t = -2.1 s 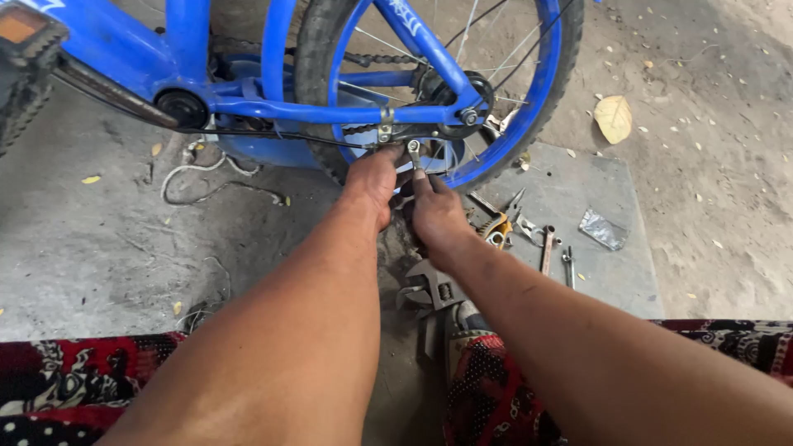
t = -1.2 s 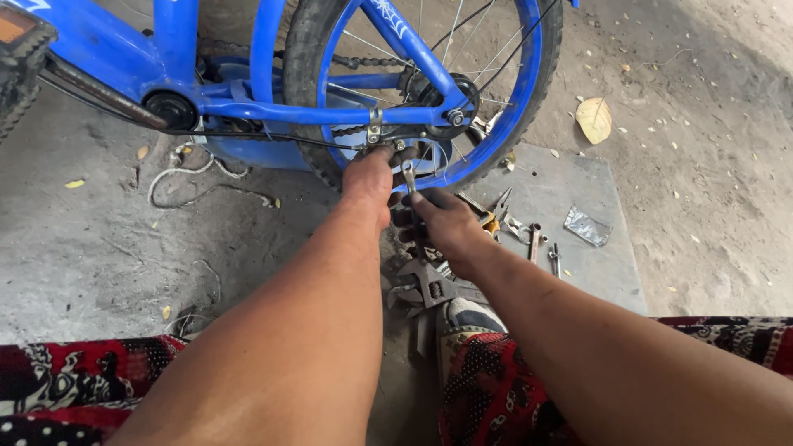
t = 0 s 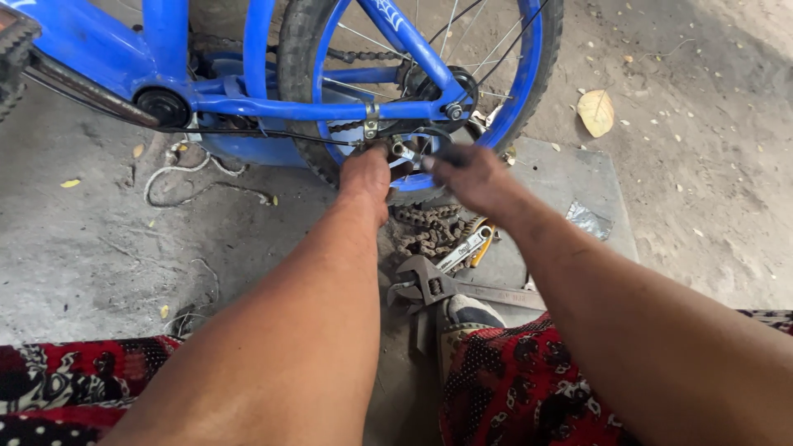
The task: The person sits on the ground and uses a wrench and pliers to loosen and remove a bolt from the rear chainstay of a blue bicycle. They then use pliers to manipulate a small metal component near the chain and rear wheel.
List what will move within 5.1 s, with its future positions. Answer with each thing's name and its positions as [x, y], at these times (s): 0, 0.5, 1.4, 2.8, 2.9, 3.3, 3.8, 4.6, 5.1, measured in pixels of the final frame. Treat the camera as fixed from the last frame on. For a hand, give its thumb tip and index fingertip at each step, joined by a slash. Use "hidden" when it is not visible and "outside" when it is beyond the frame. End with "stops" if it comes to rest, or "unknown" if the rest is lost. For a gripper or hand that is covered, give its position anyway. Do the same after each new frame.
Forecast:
small silver ring wrench: [419, 159] [404, 170] [401, 167] [401, 169] [401, 169] [406, 166] [410, 162] [402, 174] [402, 166]
right hand: [426, 161]/[432, 172] [405, 176]/[400, 184] [400, 172]/[393, 173] [401, 175]/[397, 175] [403, 173]/[397, 177] [407, 169]/[398, 173] [413, 165]/[408, 177] [405, 180]/[396, 185] [405, 173]/[398, 176]

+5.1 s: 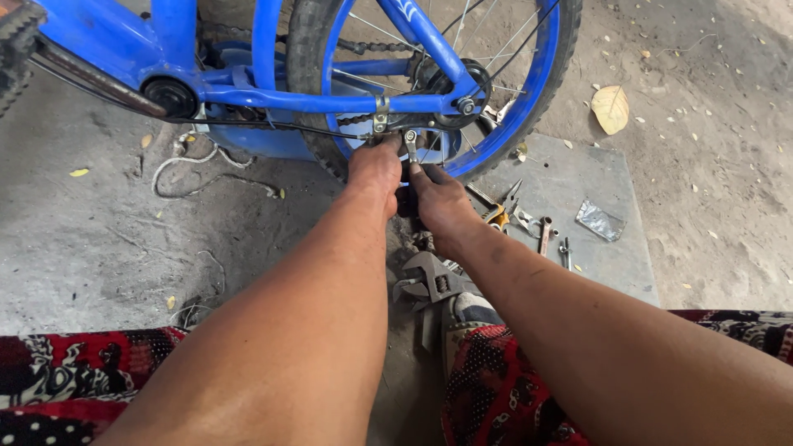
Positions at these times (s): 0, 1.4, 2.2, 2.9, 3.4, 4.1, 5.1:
small silver ring wrench: [413, 159] [412, 159] [438, 198] [445, 251] stops
left hand: [397, 130]/[392, 142] [398, 130]/[393, 141] [395, 133]/[402, 136] [397, 140]/[402, 145] [395, 144]/[405, 147] stops
right hand: [414, 166]/[408, 169] [413, 165]/[402, 172] [444, 196]/[451, 199] [420, 132]/[416, 144] [413, 135]/[421, 134] stops

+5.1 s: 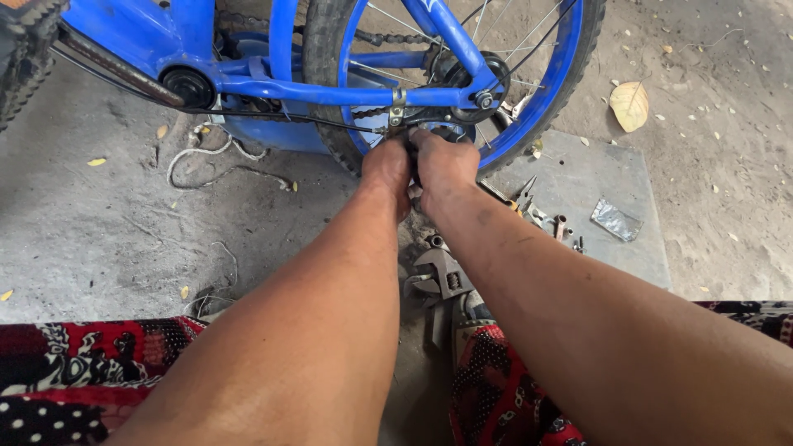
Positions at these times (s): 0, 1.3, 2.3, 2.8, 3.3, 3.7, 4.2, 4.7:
small metal bolt: hidden hidden hidden hidden hidden [408, 157] [405, 159] [402, 140]
left hand: [405, 139]/[417, 143] [393, 135]/[415, 130] [404, 126]/[411, 132] [404, 127]/[411, 130] [395, 135]/[392, 141] [400, 143]/[407, 164] [396, 146]/[401, 166] [410, 185]/[394, 199]
right hand: [418, 128]/[426, 134] [409, 142]/[417, 140] [423, 128]/[421, 137] [421, 129]/[423, 132] [420, 137]/[420, 137] [422, 171]/[419, 175] [407, 184]/[404, 194] [413, 206]/[420, 208]

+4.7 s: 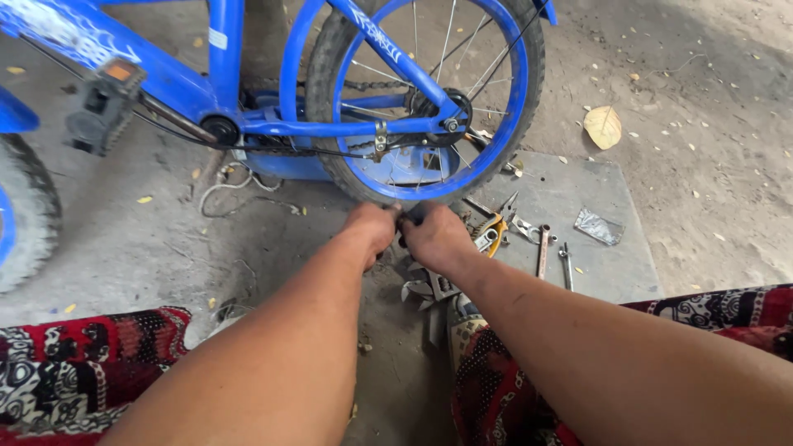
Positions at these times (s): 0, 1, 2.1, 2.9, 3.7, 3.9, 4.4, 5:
small metal bolt: [387, 167] [366, 118] [359, 131] [347, 157] [344, 157] [344, 158] [347, 161] [355, 148]
small metal nut: hidden hidden [364, 132] hidden hidden hidden [354, 158] hidden
left hand: [399, 204]/[387, 218] [359, 107]/[364, 138] [355, 117]/[358, 145] [343, 135]/[358, 128] [349, 133]/[357, 132] [338, 137]/[354, 137] [338, 150]/[355, 143] [346, 146]/[364, 139]
right hand: [400, 220]/[408, 223] [381, 126]/[376, 123] [366, 140]/[364, 131] [370, 144]/[375, 139] [356, 165]/[359, 156] [364, 149]/[364, 157] [357, 158]/[358, 151] [365, 153]/[371, 146]

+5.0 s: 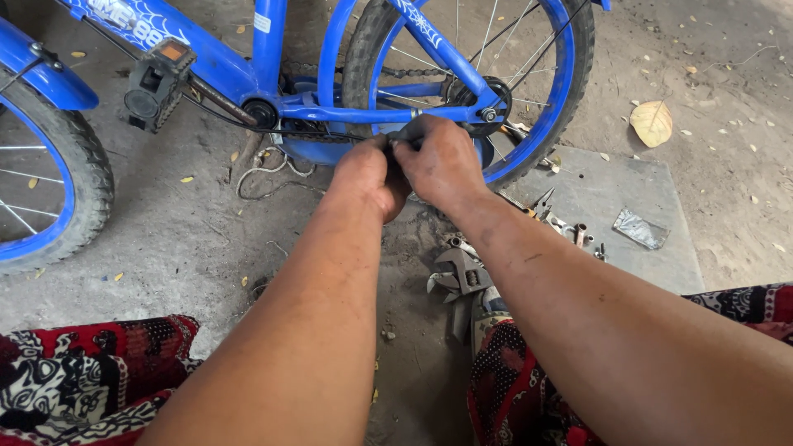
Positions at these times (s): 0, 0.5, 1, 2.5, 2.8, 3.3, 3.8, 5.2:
small metal bolt: [392, 140] [400, 128] [392, 129] [406, 98] [408, 99] [395, 96] [393, 100] [406, 101]
small metal nut: hidden hidden hidden [410, 98] [412, 99] [419, 98] [424, 109] [410, 101]
left hand: [382, 138]/[401, 132] [393, 125]/[400, 139] [384, 122]/[388, 138] [401, 93]/[403, 92] [403, 94]/[407, 91] [384, 94]/[391, 98] [384, 100]/[390, 112] [402, 102]/[404, 101]
right hand: [401, 146]/[408, 139] [411, 134]/[412, 132] [427, 119]/[424, 121] [413, 100]/[413, 96] [414, 102]/[414, 96] [427, 97]/[420, 103] [431, 105]/[418, 100] [414, 106]/[413, 113]

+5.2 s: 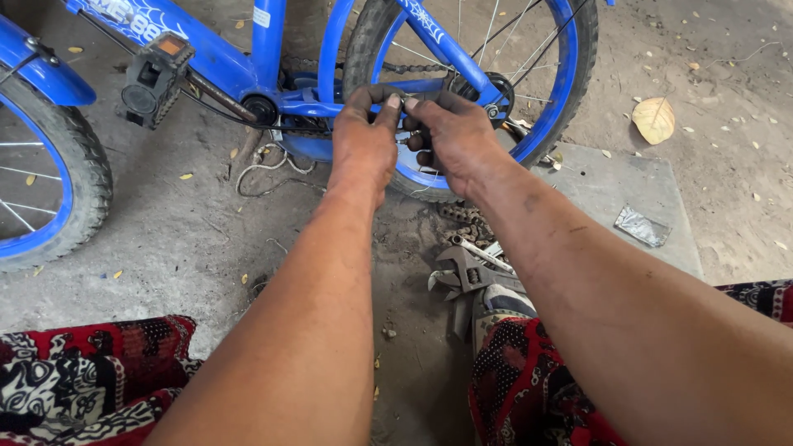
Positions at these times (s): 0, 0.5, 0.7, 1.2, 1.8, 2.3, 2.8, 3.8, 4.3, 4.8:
small metal bolt: [401, 98] [399, 104] [388, 100] [398, 118] [401, 118] hidden hidden [397, 103] [396, 107] [406, 108]
left hand: [397, 99]/[400, 98] [394, 100]/[397, 98] [379, 99]/[383, 100] [391, 110]/[393, 120] [392, 112]/[399, 120] [392, 109]/[389, 113] [392, 107]/[389, 117] [389, 98]/[397, 106] [389, 100]/[400, 112] [402, 102]/[410, 120]
right hand: [410, 102]/[409, 110] [407, 110]/[401, 106] [413, 105]/[410, 106] [414, 115]/[415, 111] [411, 121]/[410, 118] [409, 121]/[408, 116] [406, 119]/[404, 117] [406, 106]/[405, 111] [407, 112]/[405, 103] [424, 111]/[419, 117]

